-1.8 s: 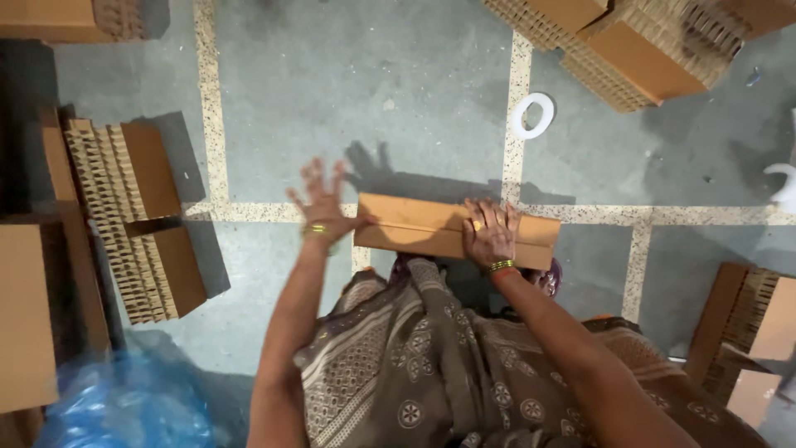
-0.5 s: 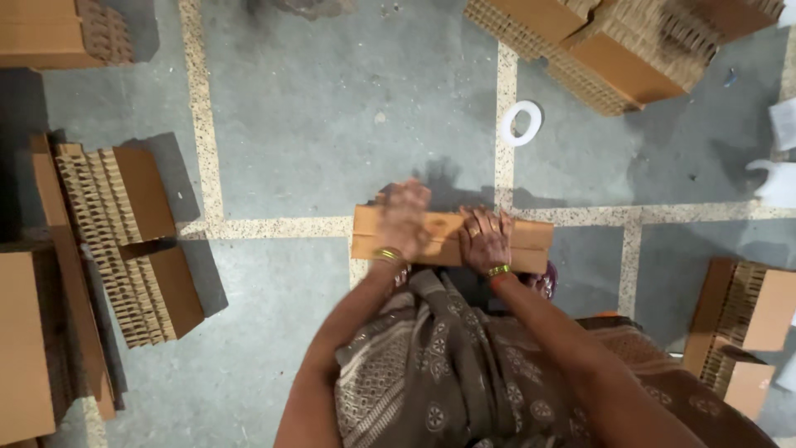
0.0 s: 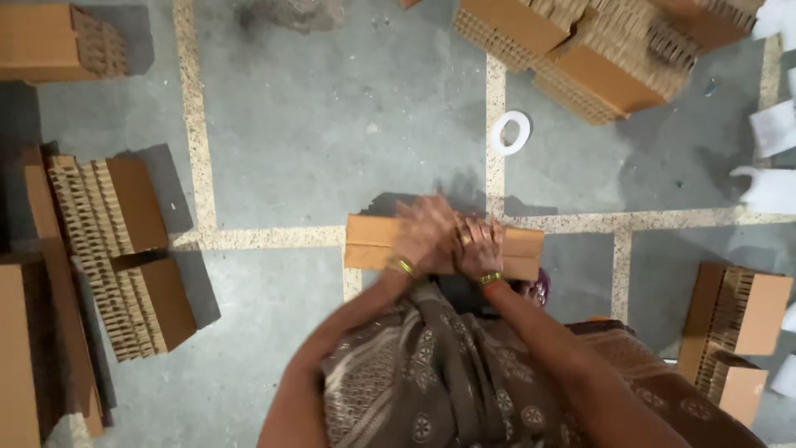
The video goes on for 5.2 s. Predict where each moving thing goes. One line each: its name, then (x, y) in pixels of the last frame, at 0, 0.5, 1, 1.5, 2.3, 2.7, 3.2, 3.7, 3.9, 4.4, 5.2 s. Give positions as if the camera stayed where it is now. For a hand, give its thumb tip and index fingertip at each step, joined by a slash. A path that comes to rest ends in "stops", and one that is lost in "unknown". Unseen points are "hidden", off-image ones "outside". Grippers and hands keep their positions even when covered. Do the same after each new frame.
long notched honeycomb cardboard block: (443, 248) (435, 238) (426, 233) (423, 235) (426, 217) (433, 211) (433, 206) (420, 219) (422, 216) (428, 218) (420, 222)
left hand: (427, 232)/(424, 208) (351, 194)/(333, 168) (339, 196)/(341, 198) (328, 189)/(328, 205) (349, 176)/(341, 163) (365, 197)/(357, 186) (368, 196)/(361, 187) (404, 224)/(403, 198) (407, 222)/(405, 197) (405, 213)/(401, 187) (339, 202)/(336, 186)
right hand: (454, 235)/(459, 213) (465, 227)/(479, 201) (512, 227)/(520, 212) (527, 217)/(520, 232) (505, 208)/(530, 188) (491, 191)/(504, 175) (488, 186)/(499, 169) (400, 214)/(405, 185) (403, 212)/(408, 188) (420, 209)/(425, 189) (486, 205)/(495, 184)

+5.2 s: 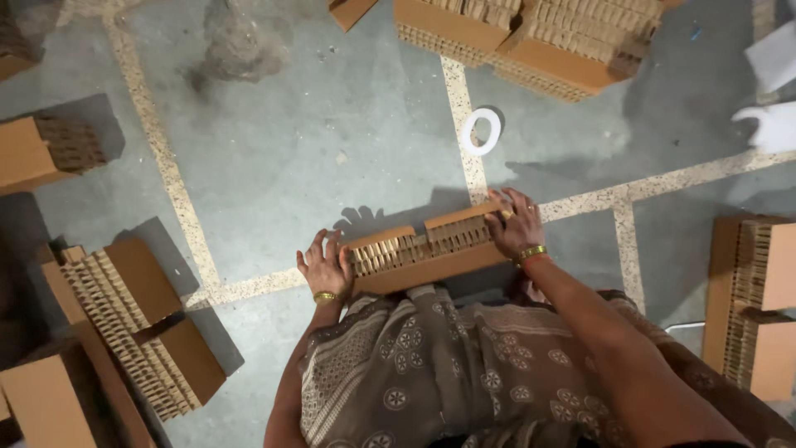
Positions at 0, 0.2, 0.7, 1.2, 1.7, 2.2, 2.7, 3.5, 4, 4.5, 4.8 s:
left hand: (343, 249)/(336, 232) (351, 246)/(340, 227) (419, 254)/(410, 228) (407, 252)/(395, 226) (347, 250)/(339, 231) (364, 238)/(356, 211) (421, 245)/(410, 218) (352, 243)/(341, 220) (358, 245)/(350, 226) (431, 253)/(416, 223) (431, 253)/(418, 226)
right hand: (487, 216)/(491, 192) (485, 216)/(491, 192) (420, 249)/(415, 223) (421, 245)/(418, 220) (485, 208)/(491, 186) (477, 208)/(481, 181) (422, 238)/(415, 214) (492, 203)/(496, 179) (492, 208)/(498, 183) (424, 234)/(422, 205) (423, 233)/(422, 207)

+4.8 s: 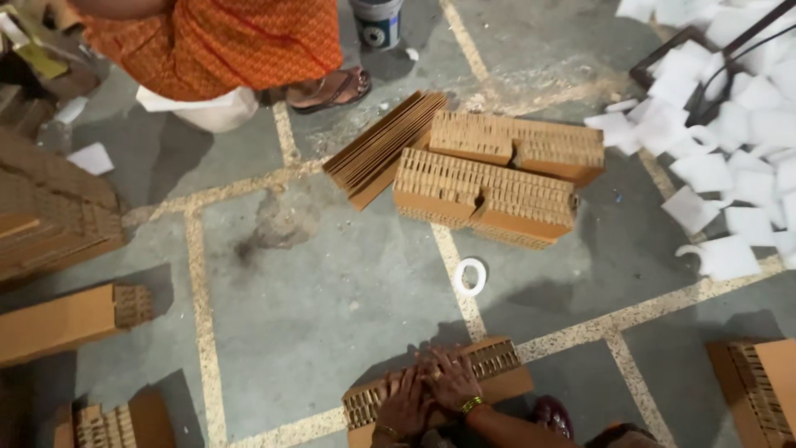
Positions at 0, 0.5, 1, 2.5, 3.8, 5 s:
left hand: (430, 399)/(417, 371) (401, 375)/(391, 347) (369, 389)/(360, 369) (379, 379)/(366, 357) (431, 390)/(419, 359) (369, 378)/(361, 362)
right hand: (421, 378)/(420, 352) (437, 365)/(433, 339) (493, 341)/(493, 317) (461, 358)/(457, 337) (427, 380)/(427, 354) (482, 341)/(484, 318)

